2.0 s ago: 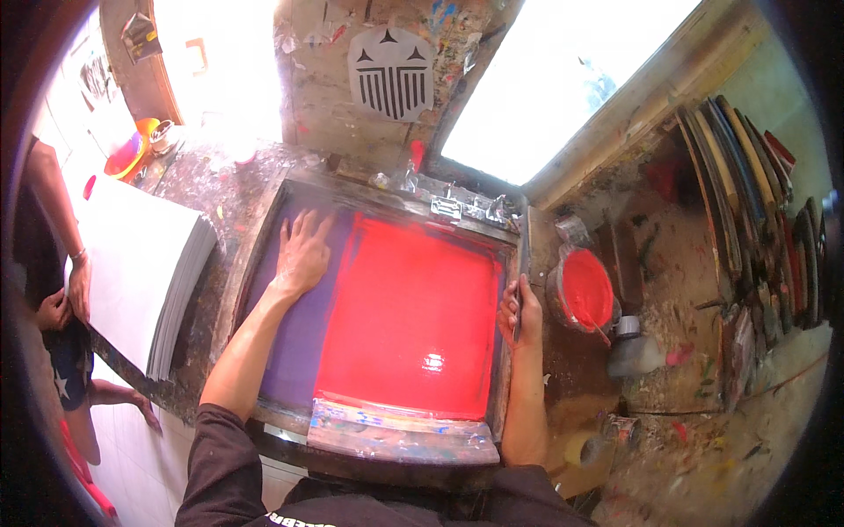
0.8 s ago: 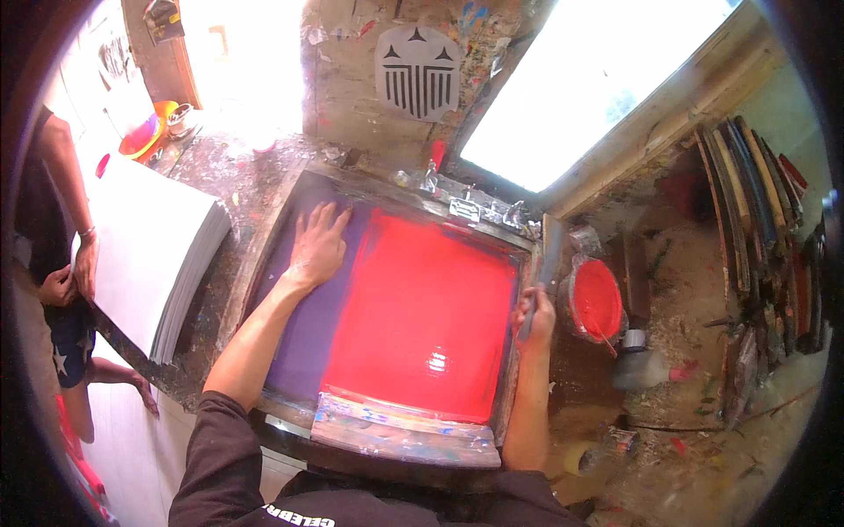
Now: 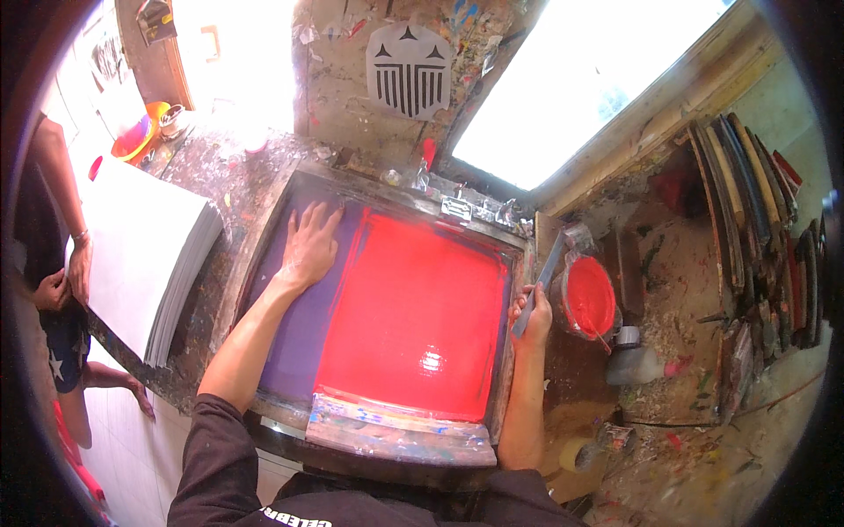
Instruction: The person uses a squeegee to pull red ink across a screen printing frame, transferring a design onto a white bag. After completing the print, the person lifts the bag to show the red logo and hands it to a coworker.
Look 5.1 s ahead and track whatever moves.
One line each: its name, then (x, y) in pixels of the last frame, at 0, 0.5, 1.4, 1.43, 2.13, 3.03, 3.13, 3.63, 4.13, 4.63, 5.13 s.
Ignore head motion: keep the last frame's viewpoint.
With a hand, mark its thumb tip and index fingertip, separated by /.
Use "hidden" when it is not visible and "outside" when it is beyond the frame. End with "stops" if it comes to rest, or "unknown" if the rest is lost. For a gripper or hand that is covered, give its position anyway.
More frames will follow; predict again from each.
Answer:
long metal ruler: (539, 283) (526, 278) (527, 276) (527, 278) (519, 281) (520, 281) (523, 277) (533, 265) (519, 270) (518, 274) (510, 277)
right hand: (539, 283)/(523, 291) (527, 281)/(514, 291) (528, 280)/(514, 291) (528, 281)/(514, 291) (515, 284)/(501, 294) (519, 280)/(504, 291) (524, 278)/(508, 287) (538, 281)/(522, 284) (526, 281)/(512, 286) (523, 283)/(511, 286) (510, 284)/(498, 281)

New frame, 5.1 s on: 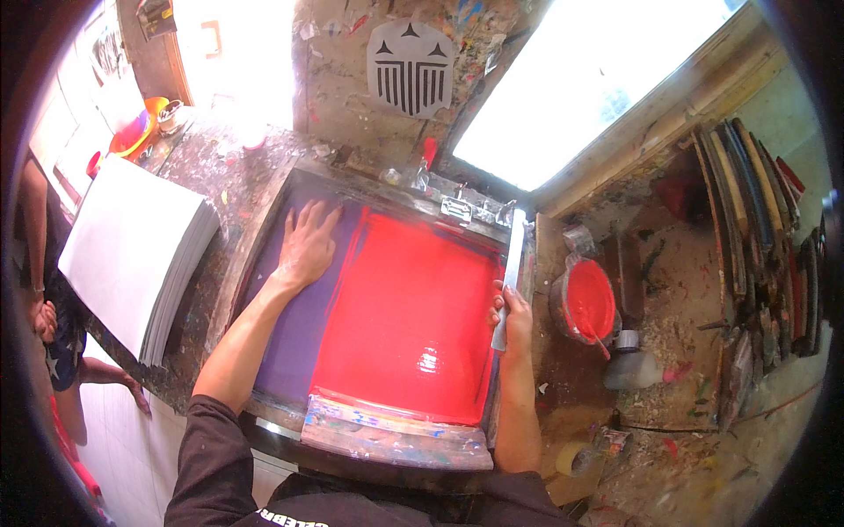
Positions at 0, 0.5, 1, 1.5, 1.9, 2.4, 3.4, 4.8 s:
long metal ruler: (510, 279) (512, 279) (535, 272) (541, 273) (533, 277) (535, 279) (524, 276) (531, 287)
right hand: (509, 286)/(497, 283) (508, 286)/(498, 279) (535, 283)/(514, 278) (543, 285)/(524, 278) (544, 285)/(519, 279) (543, 286)/(520, 282) (532, 282)/(506, 283) (531, 304)/(534, 288)

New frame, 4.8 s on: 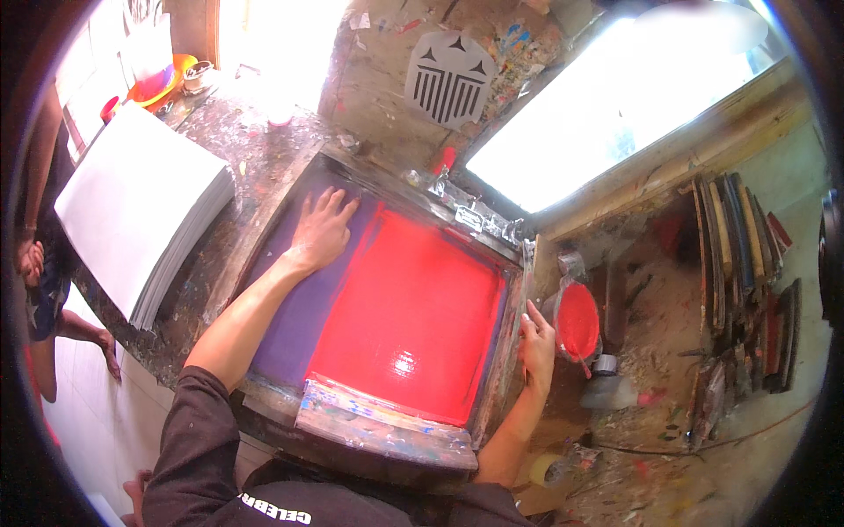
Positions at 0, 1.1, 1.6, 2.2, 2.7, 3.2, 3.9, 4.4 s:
white bag with red logo: hidden hidden hidden hidden (136, 510) (136, 500) (143, 499) (138, 445)
left hand: (340, 228)/(354, 199) (357, 212)/(354, 207) (215, 437)/(212, 435) unknown
right hand: (525, 316)/(528, 301) (432, 361)/(436, 339) (308, 412)/(300, 390) (91, 409)/(82, 374) (96, 443)/(88, 401) (106, 447)/(93, 401) (125, 448)/(114, 416) (155, 401)/(165, 404)

